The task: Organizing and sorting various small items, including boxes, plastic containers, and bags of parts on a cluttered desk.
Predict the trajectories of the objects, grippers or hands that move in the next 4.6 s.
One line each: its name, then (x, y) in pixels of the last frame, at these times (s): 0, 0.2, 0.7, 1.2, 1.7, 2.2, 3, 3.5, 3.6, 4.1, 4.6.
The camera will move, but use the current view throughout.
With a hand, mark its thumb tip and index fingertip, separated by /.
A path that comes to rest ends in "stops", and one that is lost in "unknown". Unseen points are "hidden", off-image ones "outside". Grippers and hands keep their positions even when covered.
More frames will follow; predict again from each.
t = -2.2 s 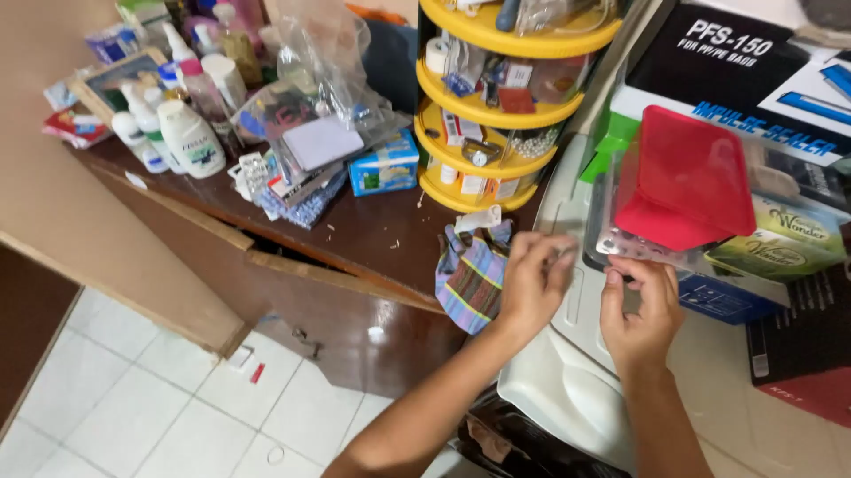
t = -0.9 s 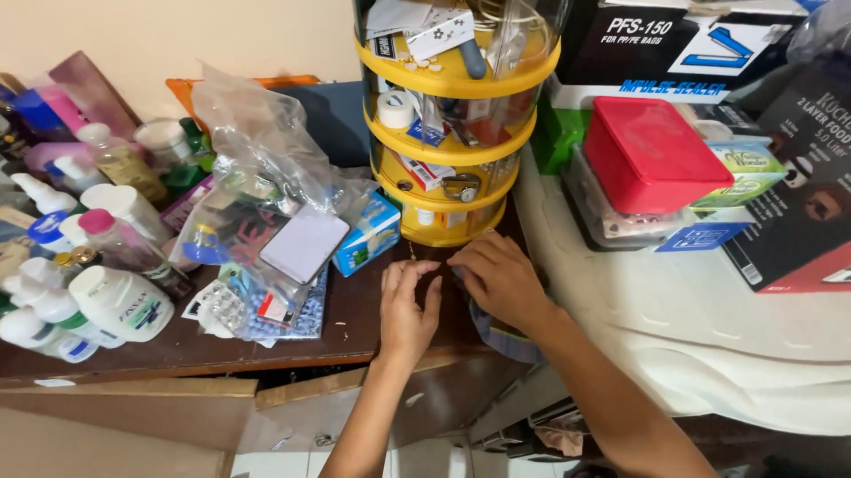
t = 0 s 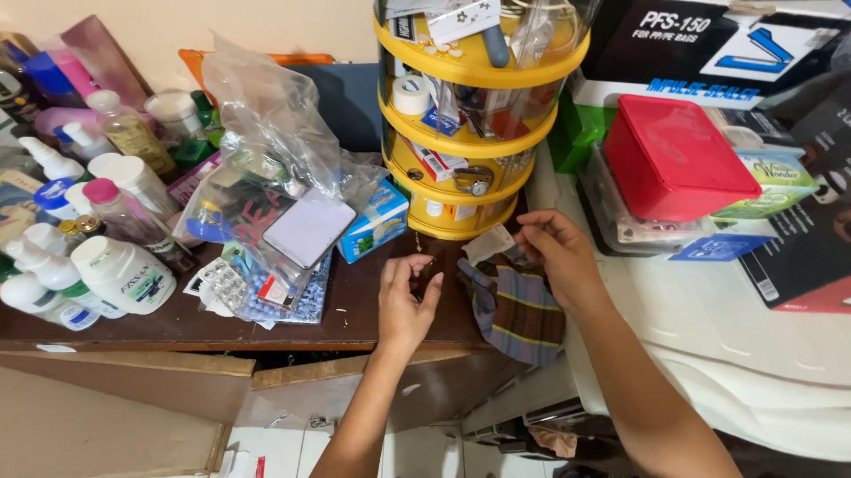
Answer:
red lidded plastic container: (678, 157) (678, 157) (681, 153) (682, 165) (694, 197) (705, 224) (738, 249) stops
stacked clear and gray plastic containers: (636, 226) (636, 226) (639, 227) (629, 240) (632, 274) (631, 303) (606, 322) stops
stacked green Wonder tea boxes: (763, 183) (763, 183) (763, 183) (765, 187) (801, 222) (828, 257) (841, 255) stops
flat blue and white box: (721, 244) (721, 244) (705, 241) (694, 247) (722, 281) (744, 319) (798, 326) stops
small black and tan box: (751, 130) (751, 130) (751, 130) (752, 131) (780, 161) (797, 192) (795, 213) stops
left hand: (436, 276)/(427, 262) (448, 272)/(442, 260) (606, 235)/(584, 207) (612, 250)/(591, 220) (623, 287)/(601, 256) (635, 319)/(612, 281) (722, 82)/(717, 57) (784, 10)/outside (793, 7)/outside outside outside
right hand: (527, 229)/(520, 220) (522, 240)/(518, 227) (720, 258)/(738, 239) (724, 245)/(734, 234) (763, 278)/(773, 272) (800, 314)/(802, 309) (836, 35)/outside (817, 144)/(820, 108) (814, 121)/(823, 78) outside outside

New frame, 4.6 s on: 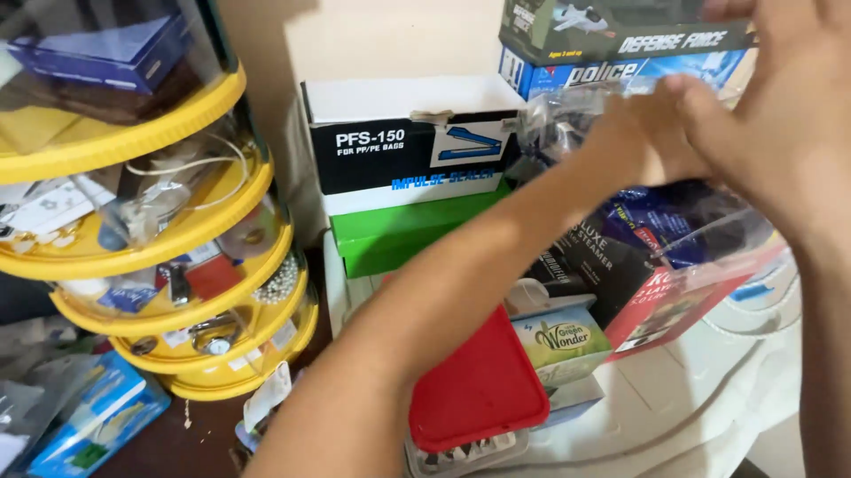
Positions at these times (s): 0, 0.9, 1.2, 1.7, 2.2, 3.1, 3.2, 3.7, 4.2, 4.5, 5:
black and white PFS-150 impulse sealer box: (415, 143) (420, 140) (423, 143) (418, 164) (410, 177) (340, 215) (329, 219) (346, 251) (376, 251) (393, 250) (408, 243)
black smartphone: (515, 94) (627, 155) stops
left hand: (738, 175)/(706, 121) (357, 131)/(295, 129) (359, 144)/(304, 129) (382, 190)/(303, 155) (369, 199)/(269, 135) (284, 272)/(112, 158) (264, 281)/(88, 157) (298, 283)/(198, 190) (348, 282)/(268, 202) (362, 288)/(285, 212) (357, 273)/(297, 216)
right hand: (682, 81)/(721, 16) (448, 80)/(494, 64) (467, 82)/(502, 59) (448, 100)/(462, 78) (439, 232)/(455, 242) (433, 265)/(446, 297) (427, 272)/(431, 279) (435, 267)/(454, 290) (418, 209)/(422, 208) (430, 213)/(428, 205) (432, 234)/(429, 217)

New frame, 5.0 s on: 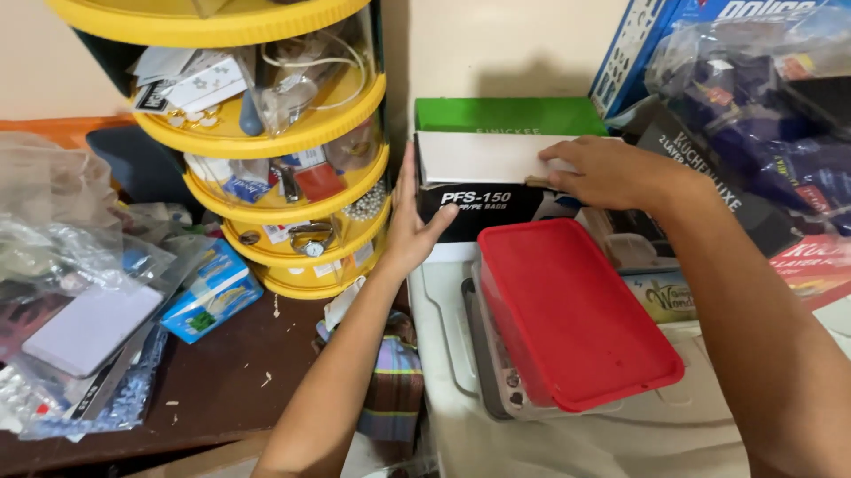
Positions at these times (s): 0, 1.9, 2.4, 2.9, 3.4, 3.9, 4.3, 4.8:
black and white PFS-150 impulse sealer box: (503, 186) (560, 87) (549, 57) (540, 29) (514, 40) (503, 90) (496, 103) (500, 101)
green Finickee box: (505, 117) (463, 150) (524, 170) (507, 179) (512, 191) (511, 199) (508, 196) (513, 192)
left hand: (459, 205)/(409, 138) (466, 190)/(484, 155) (505, 196)/(510, 176) (491, 220)/(497, 195) (470, 227)/(488, 204) (479, 236)/(491, 212) (481, 227)/(491, 208) (479, 232)/(495, 196)
right hand: (548, 175)/(541, 159) (607, 75)/outside unknown

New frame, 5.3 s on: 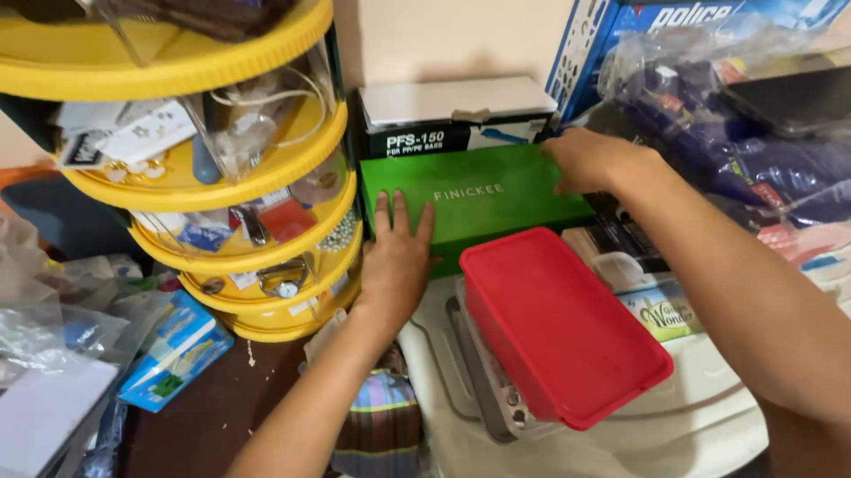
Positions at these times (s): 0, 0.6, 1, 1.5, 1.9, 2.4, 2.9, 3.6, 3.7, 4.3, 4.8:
red lidded plastic container: (561, 325) (561, 325) (561, 325) (561, 325) (561, 325) (572, 319) (569, 313) (519, 340) stops
black and white PFS-150 impulse sealer box: (455, 117) (452, 113) (447, 121) (462, 117) (497, 131) stops
green Finickee box: (472, 199) (468, 205) (474, 207) (478, 207) (474, 202) (479, 200) (481, 199) (524, 214) stops
left hand: (437, 263)/(428, 209) (421, 261)/(427, 204) (439, 259)/(428, 205) (438, 255)/(428, 205) (437, 268)/(428, 203) (412, 241)/(373, 216) (419, 236)/(383, 212) (762, 331)/(756, 293) (786, 338)/(775, 309) outside outside
right hand: (557, 195)/(548, 156) (439, 143)/(381, 129) (432, 124)/(362, 133) (476, 123)/(399, 112) (590, 122)/(539, 82) (572, 270)/(535, 233) (560, 268)/(539, 230) outside outside outside (846, 276)/outside

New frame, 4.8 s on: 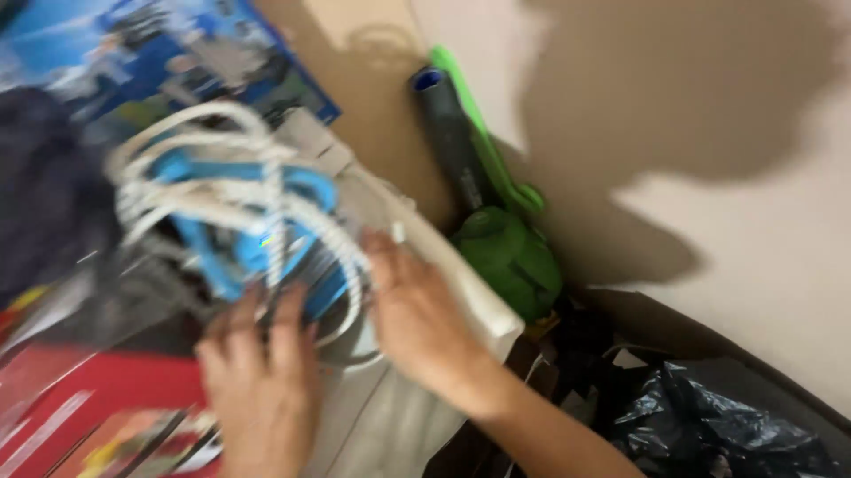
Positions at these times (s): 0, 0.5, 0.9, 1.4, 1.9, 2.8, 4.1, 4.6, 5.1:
red Kuchenluxe food steamer box: (100, 418) (100, 418) (100, 418) (128, 431) (157, 406) (233, 354) (242, 333) stops
purple goods in clear plastic wrap: (47, 212) (47, 212) (47, 212) (168, 231) (206, 185) (223, 180) (141, 207) stops
blue iron with white cord: (246, 219) (251, 230) (306, 224) (306, 221) (353, 221) (358, 232) (248, 399) stops
left hand: (313, 324)/(293, 287) (315, 322)/(302, 294) (191, 467)/(140, 472) outside outside outside outside outside outside
right hand: (378, 290)/(367, 231) (401, 290)/(378, 228) (393, 281)/(390, 229) (345, 215)/(340, 195) (390, 203)/(412, 231) (365, 220)/(359, 212) outside outside outside

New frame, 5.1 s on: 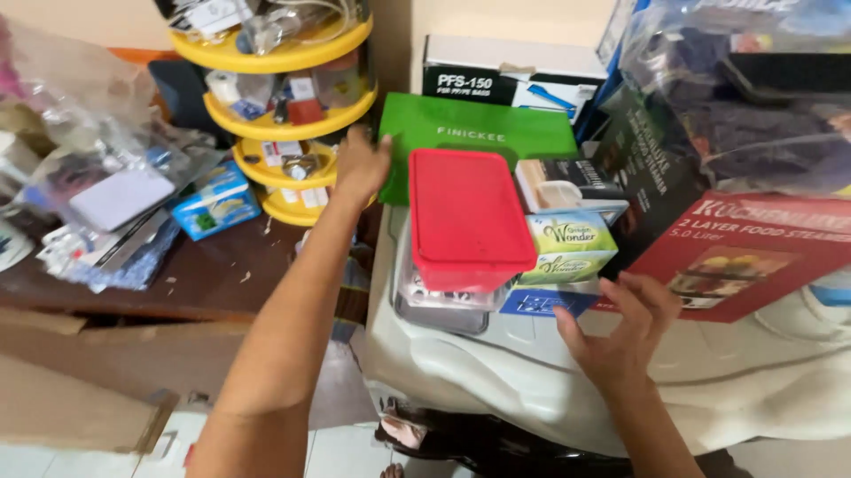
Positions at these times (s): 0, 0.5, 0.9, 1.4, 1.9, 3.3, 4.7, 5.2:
stacked clear and gray plastic containers: (447, 301) (447, 301) (448, 304) (451, 305) (458, 299) stops
stacked green Wonder tea boxes: (568, 247) (568, 247) (568, 247) (568, 247) (568, 247) (555, 250) (544, 255) (543, 259)
small black and tan box: (569, 186) (569, 186) (569, 186) (569, 186) (569, 186) (545, 182) (567, 184) (565, 184)
left hand: (389, 137)/(368, 134) (397, 138)/(379, 142) (399, 189)/(410, 190) (407, 210)/(418, 203) (417, 232)/(419, 211) (416, 222)/(413, 202) (383, 170)/(376, 162) (400, 182)/(391, 181)
right hand: (556, 306)/(611, 280) (559, 294)/(601, 269) (497, 330)/(513, 313) (482, 270)/(480, 244) (472, 300)/(501, 244) (569, 206)/(554, 172) (559, 224)/(553, 208) (558, 226)/(551, 214)

